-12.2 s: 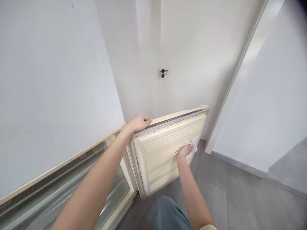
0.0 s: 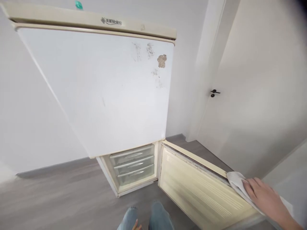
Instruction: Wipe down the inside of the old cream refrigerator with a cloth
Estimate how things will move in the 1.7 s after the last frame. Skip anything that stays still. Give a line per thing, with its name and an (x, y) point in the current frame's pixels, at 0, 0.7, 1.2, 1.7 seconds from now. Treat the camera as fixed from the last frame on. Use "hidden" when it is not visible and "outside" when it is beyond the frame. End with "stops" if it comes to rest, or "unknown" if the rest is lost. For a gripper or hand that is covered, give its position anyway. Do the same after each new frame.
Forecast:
white cleaning cloth: hidden (235, 226) outside outside
cream freezer door: hidden (198, 223) outside (150, 224)

